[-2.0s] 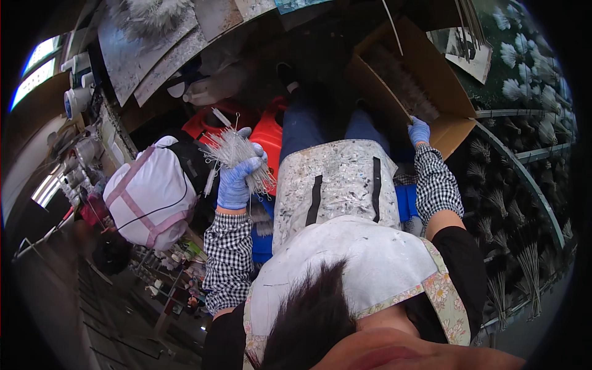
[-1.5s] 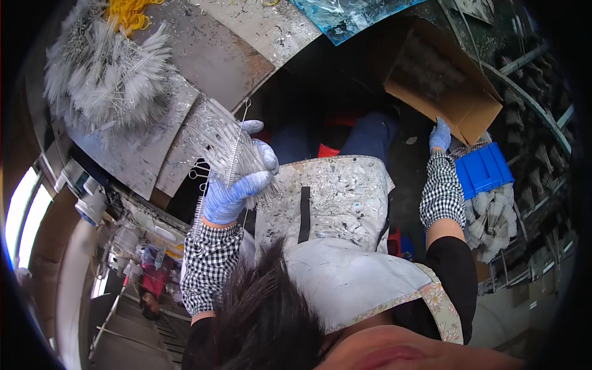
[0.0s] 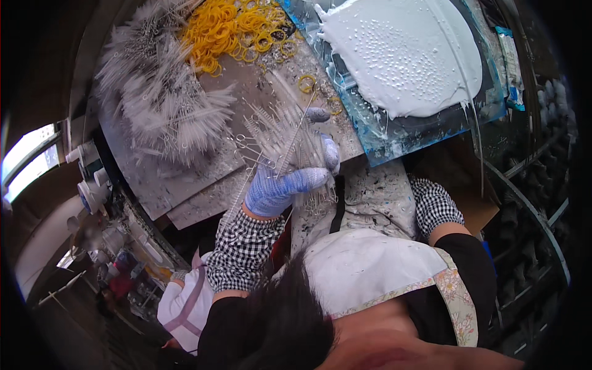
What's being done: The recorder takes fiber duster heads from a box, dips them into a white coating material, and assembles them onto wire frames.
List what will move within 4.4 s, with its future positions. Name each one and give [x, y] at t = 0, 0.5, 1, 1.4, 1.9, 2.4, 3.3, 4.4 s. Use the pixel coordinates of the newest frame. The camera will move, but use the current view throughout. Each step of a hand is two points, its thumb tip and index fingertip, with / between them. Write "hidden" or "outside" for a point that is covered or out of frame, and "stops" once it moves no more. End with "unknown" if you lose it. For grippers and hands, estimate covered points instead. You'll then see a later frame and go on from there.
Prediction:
open cardboard box: [458, 185] [457, 163] [457, 135] [452, 143] [466, 178] [468, 157] [451, 190] [451, 190]
bundle of white wire brushes: [291, 148] [316, 226] [294, 234] [296, 219] [299, 125] [307, 167] [323, 195] [318, 182]
left hand: [344, 174]/[336, 113] [334, 244]/[331, 184] [324, 249]/[311, 195] [332, 230]/[325, 182] [340, 144]/[327, 91] [333, 185]/[323, 136] [345, 207]/[350, 180] [344, 192]/[328, 165]
right hand: [414, 210]/[414, 201] [388, 130]/[388, 125] [426, 113]/[426, 112] [399, 130]/[398, 125] [383, 116]/[381, 112] [408, 137]/[406, 129] [340, 201]/[327, 194] [334, 195]/[331, 159]

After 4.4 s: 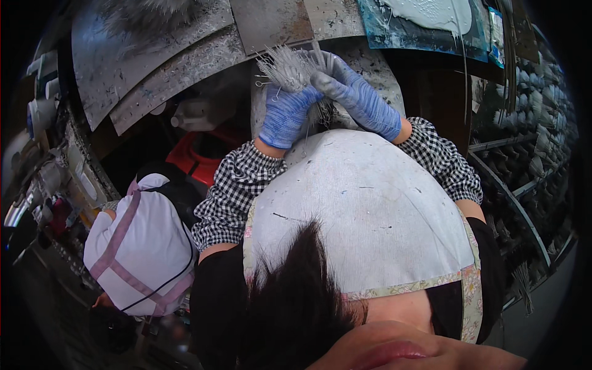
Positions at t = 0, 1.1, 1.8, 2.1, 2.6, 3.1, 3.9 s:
bundle of white wire brushes: [294, 74] [311, 70] [308, 91] [309, 92] [207, 64] [284, 87] [287, 97]
left hand: [323, 88]/[309, 59] [276, 87]/[267, 45] [308, 98]/[330, 99] [311, 92]/[327, 87] [200, 61]/[192, 38] [272, 76]/[281, 52] [281, 92]/[280, 74]
right hand: [315, 80]/[312, 56] [308, 56]/[289, 63] [305, 79]/[281, 74] [298, 82]/[274, 64] [308, 54]/[292, 33] [329, 106]/[320, 88] [357, 99]/[349, 88]

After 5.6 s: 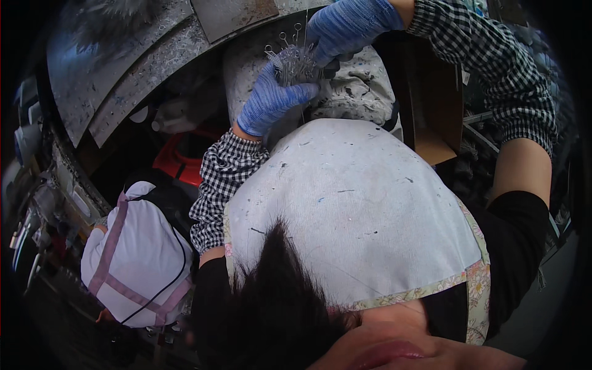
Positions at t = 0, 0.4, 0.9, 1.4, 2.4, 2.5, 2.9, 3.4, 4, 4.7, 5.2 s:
bundle of white wire brushes: [296, 65] [289, 60] [269, 66] [275, 62] [294, 45] [296, 51] [256, 58] [275, 53] [235, 66] [259, 80] [258, 70]
left hand: [315, 87]/[312, 57] [311, 77]/[311, 54] [272, 58]/[281, 44] [288, 65]/[293, 46] [316, 68]/[317, 47] [314, 66]/[315, 42] [243, 41]/[251, 33] [293, 68]/[289, 45] [196, 63]/[213, 37] [225, 73]/[232, 45] [272, 73]/[275, 59]
right hand: [325, 70]/[324, 67] outside/[309, 4] [301, 46]/[303, 37] [301, 75]/[302, 59] [325, 46]/[322, 37] [315, 40]/[310, 32] [285, 80]/[292, 68] [310, 51]/[307, 43] [276, 59]/[273, 56] [301, 83]/[294, 73] [344, 73]/[344, 62]

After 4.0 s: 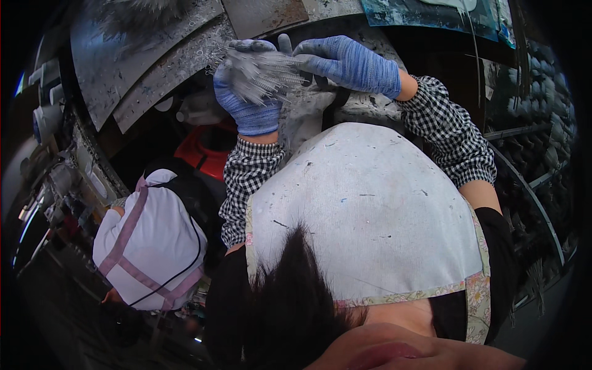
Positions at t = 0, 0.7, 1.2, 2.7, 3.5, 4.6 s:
bundle of white wire brushes: [259, 72] [281, 87] [281, 78] [280, 77] [297, 62] [248, 66]
left hand: [223, 68]/[239, 45] [250, 79]/[257, 53] [294, 80]/[297, 67] [265, 69]/[266, 48] [308, 67]/[313, 56] [219, 65]/[228, 48]
right hand: [298, 67]/[295, 64] [321, 91]/[315, 80] [362, 83]/[363, 72] [323, 78]/[320, 69] [310, 40]/[320, 29] [288, 76]/[279, 66]

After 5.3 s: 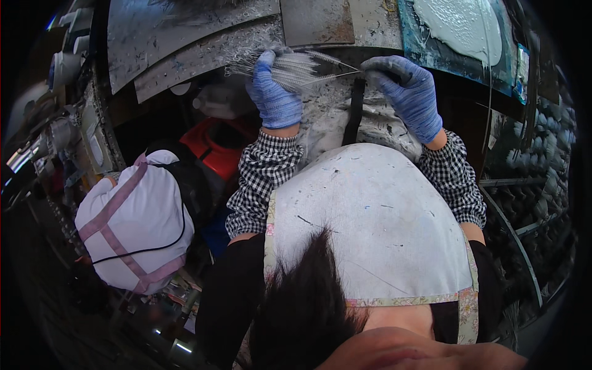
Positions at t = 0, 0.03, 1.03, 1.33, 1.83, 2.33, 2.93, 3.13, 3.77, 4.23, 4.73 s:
bundle of white wire brushes: [280, 69] [278, 69] hidden hidden [329, 33] [328, 31] [326, 29] [328, 33] [329, 32] [355, 59] [386, 54]
pair of thin wire brushes: [331, 68] [343, 66] hidden hidden hidden hidden hidden hidden hidden hidden hidden
left hand: [268, 58]/[276, 52] [276, 59]/[282, 53] [343, 151]/[357, 142] [352, 142]/[367, 111] [349, 65]/[354, 38] [326, 23]/outside [325, 54]/[326, 9] [329, 52]/[323, 2] [343, 70]/[324, 17] [356, 81]/[347, 75] [376, 83]/[364, 72]
right hand: [372, 78]/[366, 68] [383, 79]/[377, 69] [321, 126]/[302, 117] [325, 134]/[310, 124] [276, 55]/[244, 13] [280, 26]/outside [323, 37]/[322, 2] [333, 41]/[327, 5] [327, 65]/[328, 21] [354, 104]/[334, 84] [383, 82]/[382, 77]

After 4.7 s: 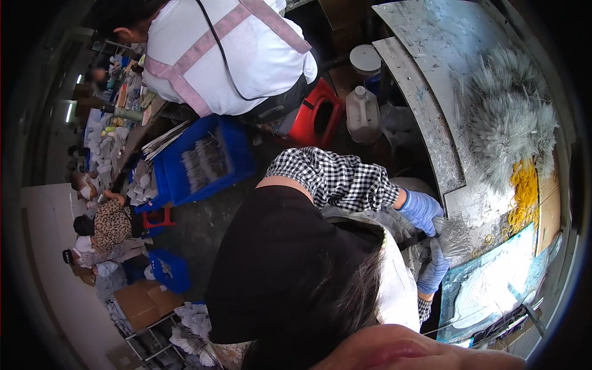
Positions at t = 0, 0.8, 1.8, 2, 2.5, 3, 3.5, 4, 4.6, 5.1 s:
bundle of white wire brushes: [451, 238] [486, 213] [445, 208] [453, 212] [458, 212] [467, 188] [454, 148] [431, 101] [451, 150] hidden
left hand: [430, 237]/[431, 225] [414, 183]/[412, 180] [411, 236]/[434, 221] [424, 219]/[453, 214] [464, 228]/[476, 225] [467, 200]/[475, 193] [459, 205]/[471, 197] [446, 99]/[446, 97] [462, 151]/[464, 147] [514, 149]/[517, 139]
right hand: [435, 242]/[436, 240] [465, 213]/[459, 202] [424, 211]/[431, 204] [423, 220]/[432, 206] [449, 200]/[480, 193] [493, 196]/[510, 183] [447, 169]/[465, 141] [486, 162]/[488, 158] [502, 145]/[500, 159] [494, 143]/[498, 144]

